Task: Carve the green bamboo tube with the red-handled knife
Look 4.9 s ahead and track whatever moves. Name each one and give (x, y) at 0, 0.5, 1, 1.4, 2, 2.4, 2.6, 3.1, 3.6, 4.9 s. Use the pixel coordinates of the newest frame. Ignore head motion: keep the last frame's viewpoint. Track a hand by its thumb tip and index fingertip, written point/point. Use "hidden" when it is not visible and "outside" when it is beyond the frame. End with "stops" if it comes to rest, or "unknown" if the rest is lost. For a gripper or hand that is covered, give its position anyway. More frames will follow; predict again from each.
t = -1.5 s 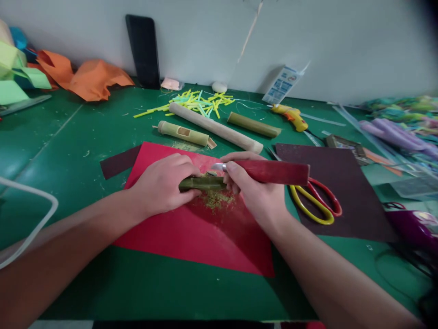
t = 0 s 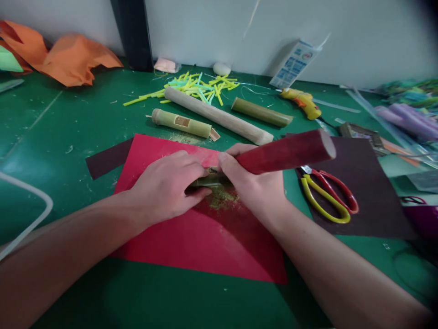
red-handled carving knife: (275, 156) (272, 152) (271, 149) (271, 151) (277, 149) (273, 147) (270, 148) (262, 142) (274, 157) (270, 145)

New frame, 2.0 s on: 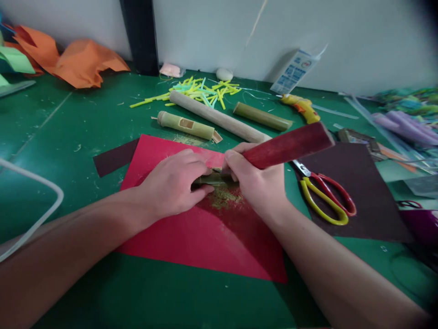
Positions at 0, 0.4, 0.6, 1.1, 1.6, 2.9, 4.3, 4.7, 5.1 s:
red-handled carving knife: (278, 151) (274, 149) (272, 150) (264, 144) (275, 158) (271, 147) (268, 154) (268, 150) (275, 148)
left hand: (209, 184)/(207, 180) (210, 184)/(207, 178) (209, 183)/(207, 177) (207, 185)/(210, 174) (211, 184)/(211, 178) (207, 181)/(206, 174) (211, 181)/(210, 172) (211, 183)/(208, 176) (211, 183)/(206, 176)

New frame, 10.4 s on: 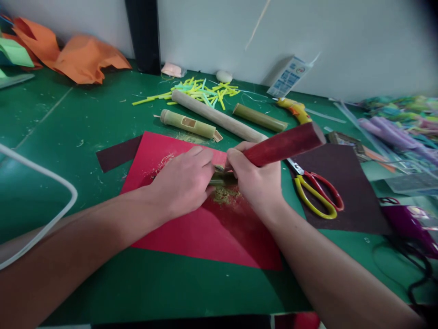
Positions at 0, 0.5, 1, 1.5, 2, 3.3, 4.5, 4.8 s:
red-handled carving knife: (274, 149) (274, 153) (274, 158) (274, 162) (272, 161) (274, 151) (274, 153) (273, 156)

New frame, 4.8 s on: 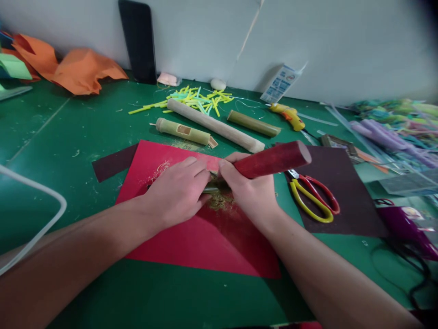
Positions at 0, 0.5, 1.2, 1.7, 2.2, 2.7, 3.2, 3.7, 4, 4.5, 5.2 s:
red-handled carving knife: (264, 163) (266, 163) (265, 162) (268, 159) (263, 160) (267, 155) (265, 162) (262, 161) (263, 161) (272, 158) (275, 155)
right hand: (219, 162)/(224, 176) (223, 162)/(226, 176) (222, 163)/(225, 175) (225, 162)/(228, 177) (221, 160)/(224, 174) (224, 163)/(229, 176) (221, 159)/(224, 174) (219, 159)/(223, 172) (220, 160)/(224, 175) (227, 155)/(227, 167) (229, 144)/(234, 149)

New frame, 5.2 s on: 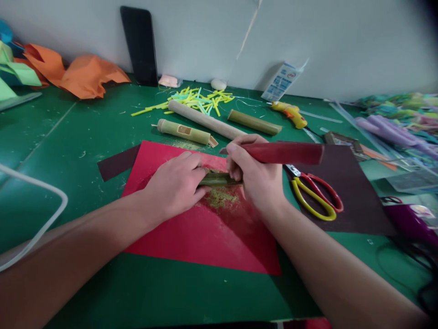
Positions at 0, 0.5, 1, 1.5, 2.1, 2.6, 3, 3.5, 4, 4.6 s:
red-handled carving knife: (272, 153) (274, 153) (263, 145) (263, 147) (260, 148) stops
right hand: (228, 143)/(233, 147) (228, 147)/(234, 144) (224, 152)/(226, 157) (223, 155)/(226, 170) stops

